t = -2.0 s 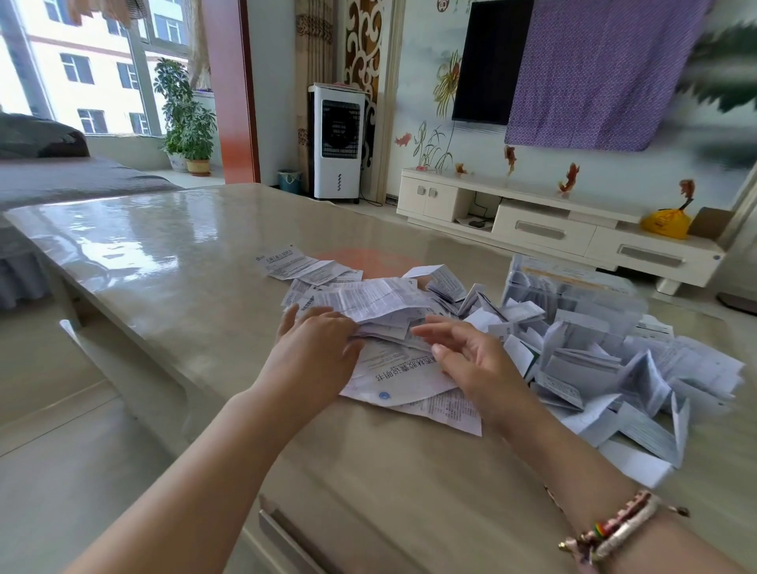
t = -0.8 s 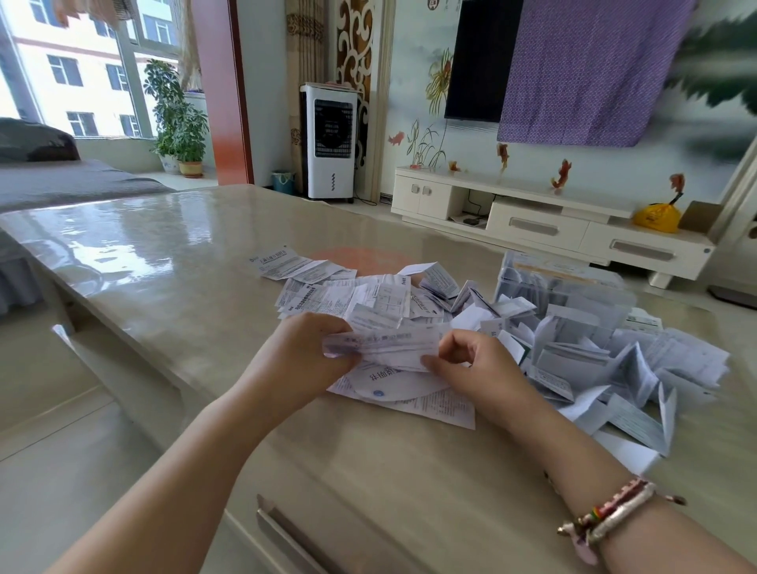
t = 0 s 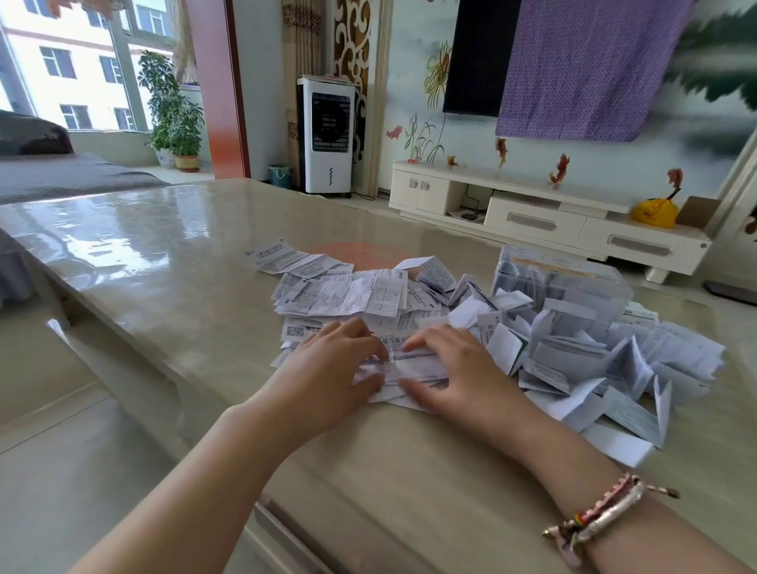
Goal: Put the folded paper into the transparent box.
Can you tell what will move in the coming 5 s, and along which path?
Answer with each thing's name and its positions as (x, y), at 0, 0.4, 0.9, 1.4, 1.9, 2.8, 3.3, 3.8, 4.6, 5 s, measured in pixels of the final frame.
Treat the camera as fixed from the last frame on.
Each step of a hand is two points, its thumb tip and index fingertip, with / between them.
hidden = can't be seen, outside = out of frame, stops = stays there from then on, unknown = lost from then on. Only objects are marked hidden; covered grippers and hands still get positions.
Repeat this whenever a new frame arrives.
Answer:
printed leaflet with dark blue band: (400, 365) (398, 351) (402, 357) (405, 366) (389, 363) (399, 356) (402, 331) (391, 311) (439, 286) (439, 286)
white leaflet with blank back: (371, 292) (371, 292) (371, 292) (371, 292) (371, 292) (371, 292) (371, 292) (372, 293) (374, 294) (363, 309)
left hand: (389, 375)/(394, 352) (368, 345)/(371, 351) (372, 354)/(379, 335) (378, 357)/(371, 349) (359, 351)/(368, 341) (385, 354)/(373, 337) (396, 332)/(376, 310) (386, 313)/(366, 297) (353, 328)/(357, 306) (375, 329)/(358, 305)
right hand: (399, 377)/(401, 349) (423, 353)/(417, 350) (419, 361)/(418, 333) (433, 369)/(411, 358) (388, 374)/(397, 346) (395, 367)/(416, 366) (412, 335)/(424, 362) (418, 331)/(404, 325) (425, 332)/(408, 307) (422, 335)/(405, 318)

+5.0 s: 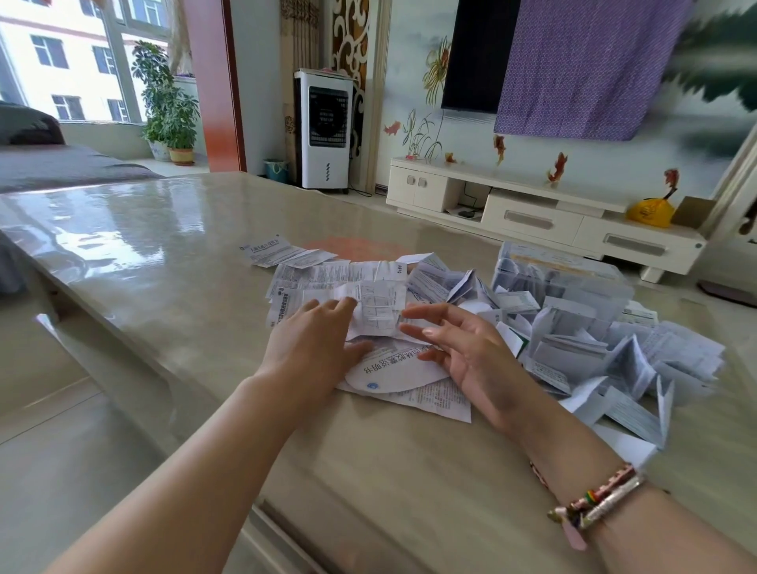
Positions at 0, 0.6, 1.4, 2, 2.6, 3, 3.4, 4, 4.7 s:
white leaflet with blank back: (361, 305) (396, 321) (408, 351) (410, 352) (404, 358) (410, 363) (406, 362) (414, 369) (415, 361)
left hand: (373, 326)/(356, 301) (370, 349)/(377, 345) (391, 360)/(392, 332) (415, 377)/(410, 359) (375, 347)/(370, 345) (388, 349)/(381, 338) (382, 356)/(377, 341) (397, 372)/(383, 354) (400, 373)/(385, 355)
right hand: (421, 332)/(404, 315) (420, 335)/(424, 302) (414, 360)/(433, 316) (413, 366)/(414, 348) (421, 352)/(428, 340) (420, 360)/(431, 319) (441, 373)/(415, 341) (427, 358)/(448, 318) (407, 324)/(422, 314)

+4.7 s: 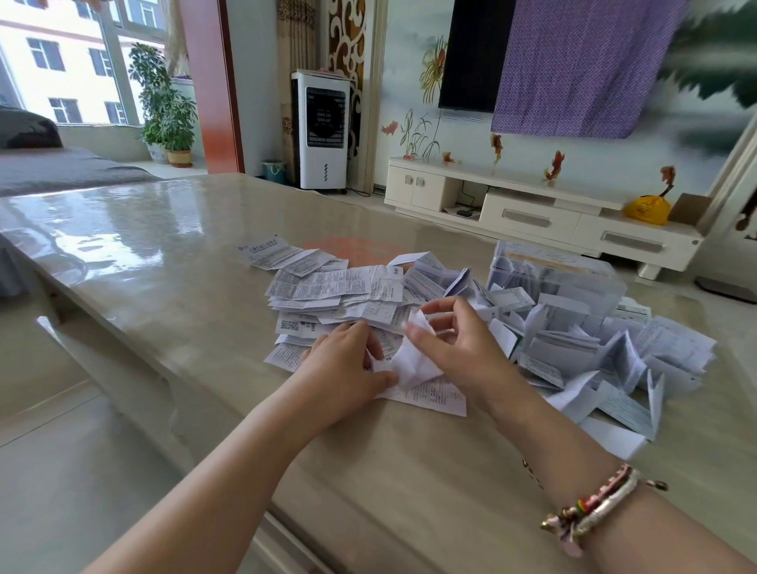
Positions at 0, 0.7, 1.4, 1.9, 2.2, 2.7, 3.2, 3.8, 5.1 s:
white leaflet with blank back: (410, 357) (415, 342) (393, 338) (426, 277) stops
small densely printed leaflet: (350, 283) (350, 283) (350, 283) (350, 283) (361, 289) (369, 287) (397, 327) (394, 353) (401, 356)
left hand: (397, 370)/(382, 352) (394, 344)/(391, 352) (389, 333)/(391, 337) (362, 291)/(351, 284) (366, 317)/(356, 291) (365, 322)/(372, 316) (385, 351)/(373, 305) (377, 351)/(378, 313) (385, 351)/(383, 342)
right hand: (403, 321)/(418, 311) (418, 335)/(417, 315) (421, 311)/(396, 332) (439, 293)/(422, 282) (425, 309)/(404, 301) (433, 316)/(425, 292) (416, 329)/(424, 317) (412, 357)/(414, 315) (411, 349)/(434, 350)

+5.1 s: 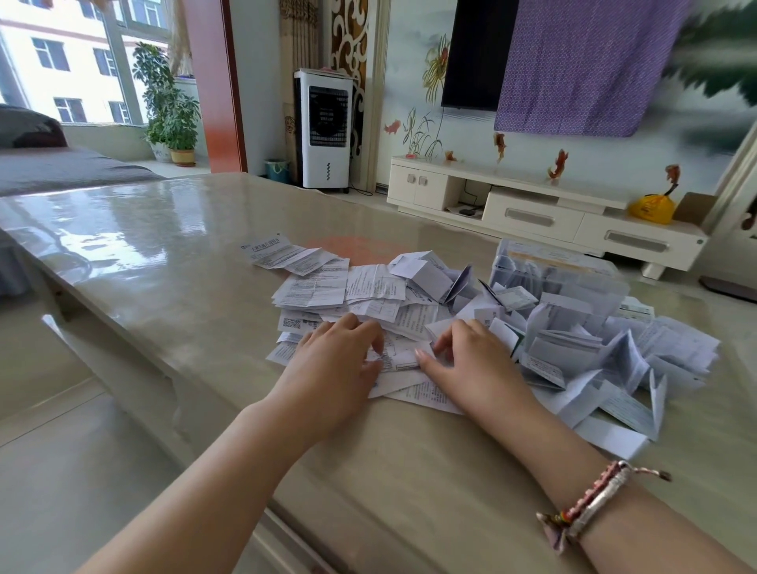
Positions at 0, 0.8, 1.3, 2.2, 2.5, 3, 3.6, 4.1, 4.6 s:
small densely printed leaflet: (402, 354) (376, 362) (366, 364) (377, 371) (420, 299) hidden hidden hidden hidden
creased leaflet with bold heading: (290, 254) (290, 254) (290, 254) (290, 254) (290, 254) (290, 254) (269, 251) (267, 257) (366, 294)
left hand: (386, 350)/(384, 340) (359, 338)/(355, 331) (361, 354)/(353, 341) (380, 350)/(364, 336) (377, 283)/(371, 286) (310, 282)/(313, 284) (219, 278)/(230, 277) (232, 279)/(236, 277) (343, 323)/(330, 305)
right hand: (412, 348)/(436, 349) (398, 363)/(371, 362) (376, 365)/(375, 353) (390, 356)/(396, 349) (440, 327)/(425, 300) (436, 329)/(415, 314) (294, 264)/(294, 249) (291, 244)/(282, 248) (410, 319)/(395, 308)

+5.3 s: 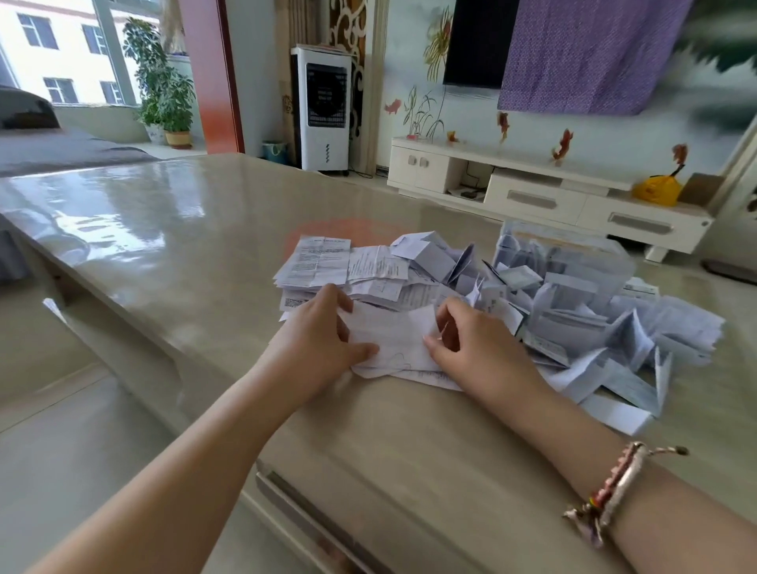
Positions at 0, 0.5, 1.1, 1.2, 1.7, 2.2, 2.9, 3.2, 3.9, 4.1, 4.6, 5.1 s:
creased leaflet with bold heading: (392, 337) (398, 347) (399, 342) (400, 344) (402, 347) (389, 329) (398, 345) (403, 350) (404, 322) (422, 283) (432, 262) (432, 262)
left hand: (375, 343)/(352, 312) (406, 370)/(394, 340) (374, 332)/(367, 318) (374, 332)/(362, 312) (393, 337)/(374, 321) (398, 349)/(375, 332) (383, 345)/(377, 328) (384, 337)/(376, 334) (391, 315)/(388, 305) (369, 279)/(368, 279) (328, 292)/(323, 308) (344, 296)/(341, 265)
right hand: (425, 331)/(443, 333) (408, 366)/(410, 345) (432, 331)/(437, 330) (432, 336)/(439, 327) (424, 357)/(413, 343) (397, 337)/(395, 305) (392, 346)/(411, 337) (390, 355)/(411, 337) (425, 323)/(411, 322) (443, 304)/(431, 283) (440, 306)/(420, 292) (430, 313)/(414, 302)

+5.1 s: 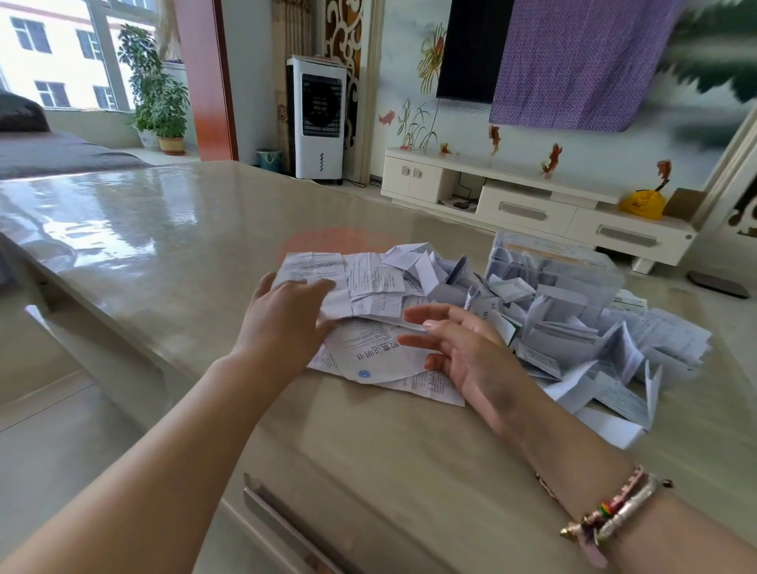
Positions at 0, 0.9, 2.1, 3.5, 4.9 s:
creased white text leaflet: (311, 279) (392, 354) (390, 347) (392, 361) (407, 354)
left hand: (337, 307)/(334, 275) (404, 382)/(397, 331) (397, 375)/(388, 345) (384, 353)/(372, 326) (389, 355)/(372, 357)
right hand: (423, 324)/(407, 313) (407, 357)/(403, 355) (399, 370)/(391, 348) (407, 372)/(395, 351) (412, 352)/(417, 337)

